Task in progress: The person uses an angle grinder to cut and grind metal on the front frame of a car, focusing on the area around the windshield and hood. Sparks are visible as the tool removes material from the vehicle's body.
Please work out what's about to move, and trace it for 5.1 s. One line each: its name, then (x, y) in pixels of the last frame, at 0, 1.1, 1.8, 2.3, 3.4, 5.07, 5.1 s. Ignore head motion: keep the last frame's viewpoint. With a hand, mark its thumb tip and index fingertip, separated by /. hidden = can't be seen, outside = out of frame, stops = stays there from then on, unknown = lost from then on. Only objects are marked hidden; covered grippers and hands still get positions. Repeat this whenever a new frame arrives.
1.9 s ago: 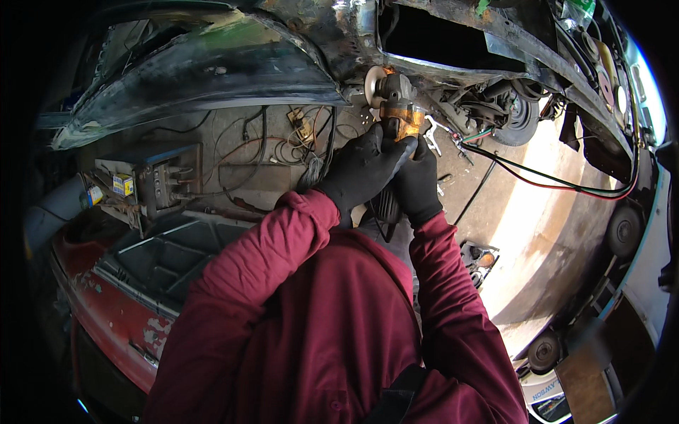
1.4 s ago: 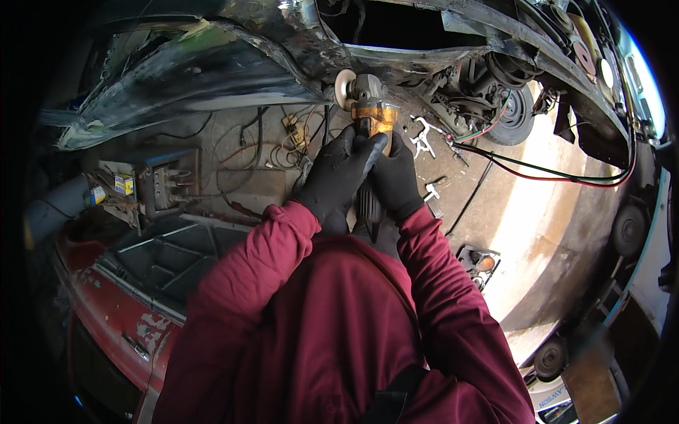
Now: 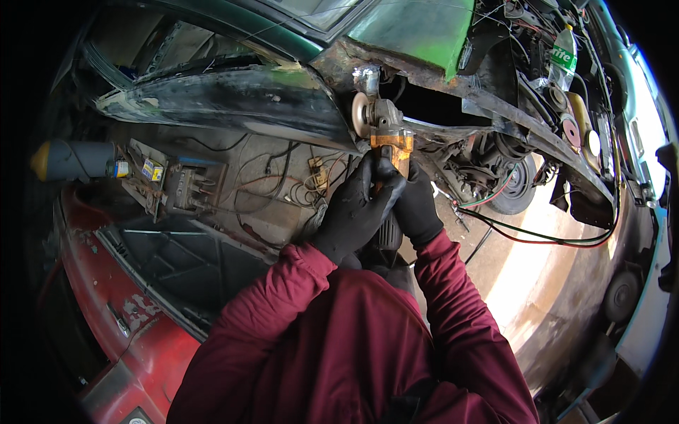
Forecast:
orange and black angle grinder: (390, 148) (390, 130) (450, 255) (463, 290) (458, 250) (348, 239) (340, 240)
left hand: (399, 182)/(389, 164) (397, 168)/(386, 142) (348, 247)/(343, 236) (383, 119)/(382, 110) (293, 233)/(295, 228) (365, 276)/(349, 257) (355, 277)/(337, 258)
right hand: (383, 172)/(382, 158) (382, 149)/(379, 140) (442, 260)/(443, 264) (454, 293)/(451, 300) (447, 256)/(450, 258) (513, 189)/(505, 160) (528, 172)/(521, 143)

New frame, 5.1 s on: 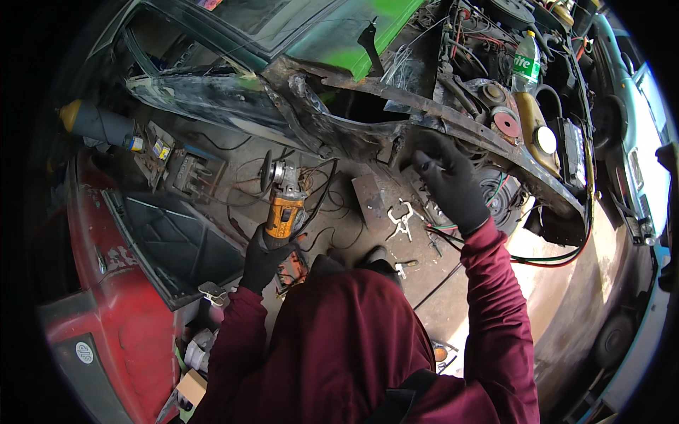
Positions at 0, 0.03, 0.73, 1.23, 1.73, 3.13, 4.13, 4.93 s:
orange and black angle grinder: (283, 212) (277, 212) (251, 223) (271, 229) (304, 211) (352, 140) (340, 124) (341, 122)
left hand: (292, 248)/(283, 229) (284, 247)/(273, 228) (257, 253)/(247, 243) (269, 258)/(263, 247) (293, 241)/(294, 225) outside outside outside
right hand: (412, 164)/(415, 143) (429, 147)/(431, 125) (411, 87)/(408, 69) (425, 58)/(428, 43) (311, 220)/(328, 203) (334, 139)/(356, 144) (331, 121)/(352, 118) (331, 121)/(346, 118)

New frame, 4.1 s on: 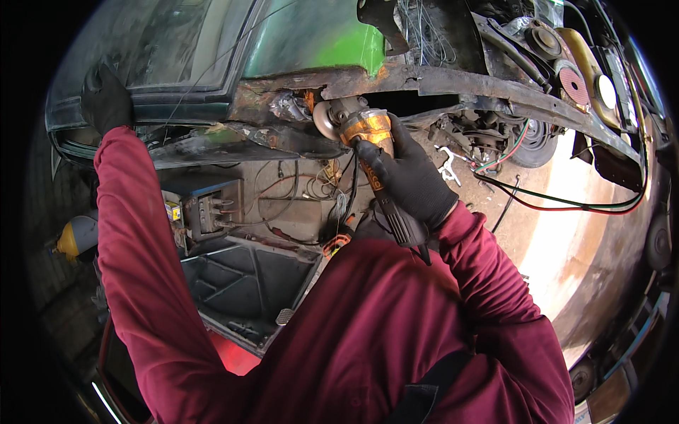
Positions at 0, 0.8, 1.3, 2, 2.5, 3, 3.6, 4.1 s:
right hand: (359, 146)/(377, 118) (359, 145)/(370, 122) (359, 145)/(370, 120) (360, 143)/(366, 128) (359, 139)/(368, 118) (361, 142)/(371, 117) (358, 139)/(364, 123) (361, 140)/(376, 117)

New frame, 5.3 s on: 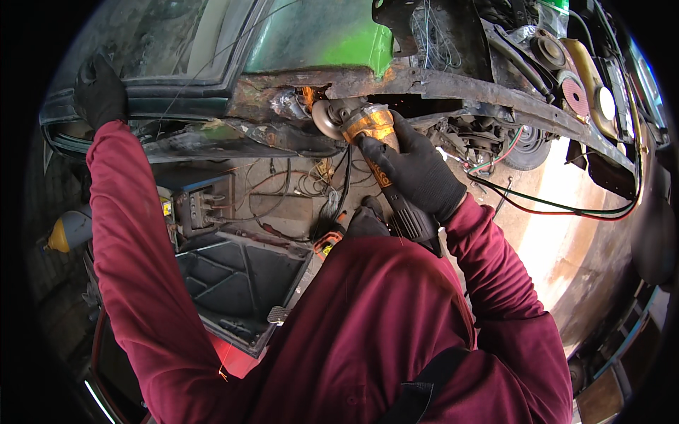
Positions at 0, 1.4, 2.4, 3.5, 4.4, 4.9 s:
orange and black angle grinder: (372, 132) (377, 133) (374, 130) (373, 128) (407, 176) (398, 187)
left hand: (100, 52)/(97, 52) (99, 53)/(95, 54) (99, 54)/(93, 55) (99, 54)/(94, 56) (353, 219)/(365, 207) (420, 218)/(426, 192)
right hand: (363, 141)/(370, 120) (363, 148)/(390, 114) (362, 146)/(387, 112) (356, 146)/(390, 111) (387, 211)/(420, 153) (400, 234)/(421, 166)

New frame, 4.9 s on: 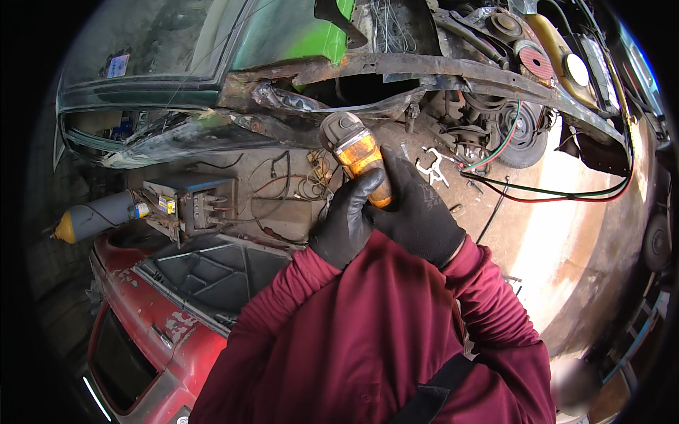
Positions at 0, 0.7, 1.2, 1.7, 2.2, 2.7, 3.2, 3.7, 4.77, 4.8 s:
orange and black angle grinder: (363, 162) (354, 132) (341, 127) (342, 127) (337, 124) (340, 126) (338, 124) (339, 122) (334, 123) (334, 118)
left hand: (383, 187)/(392, 167) (358, 138)/(373, 133) (357, 143)/(362, 135) (351, 145)/(361, 142) (359, 154)/(356, 139) (357, 151)/(359, 143) (353, 146)/(357, 141) (351, 137)/(357, 138) stops
right hand: (368, 207)/(386, 143) (375, 194)/(393, 143) (349, 182)/(372, 142) (346, 183)/(371, 144) (341, 183)/(367, 147) (339, 185)/(367, 153) (338, 183)/(363, 153) (342, 182)/(364, 148) stops

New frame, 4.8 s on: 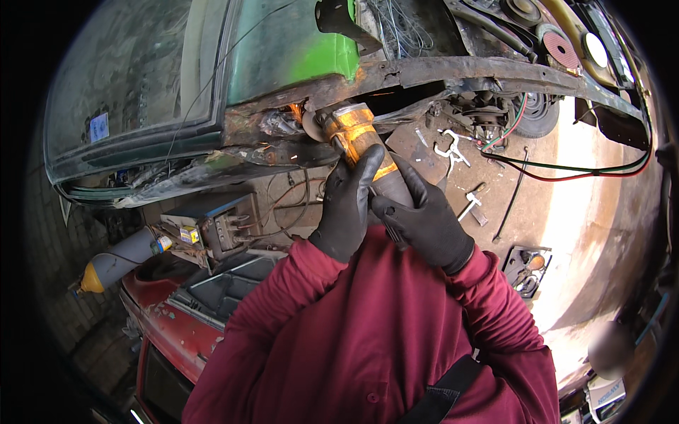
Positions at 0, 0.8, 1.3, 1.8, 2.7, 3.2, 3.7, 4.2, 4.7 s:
left hand: (380, 162)/(380, 152) (384, 163)/(383, 153) (375, 155)/(381, 151) (377, 155)/(379, 149) (368, 157)/(378, 154) (391, 181)/(389, 149) (385, 172)/(389, 153) (381, 174)/(388, 151) (382, 178)/(392, 155)
right hand: (375, 204)/(387, 160) (375, 206)/(392, 163) (379, 203)/(387, 157) (379, 202)/(388, 159) (383, 200)/(386, 157) (383, 212)/(405, 157) (382, 211)/(402, 160) (382, 211)/(398, 162) (383, 213)/(396, 165)

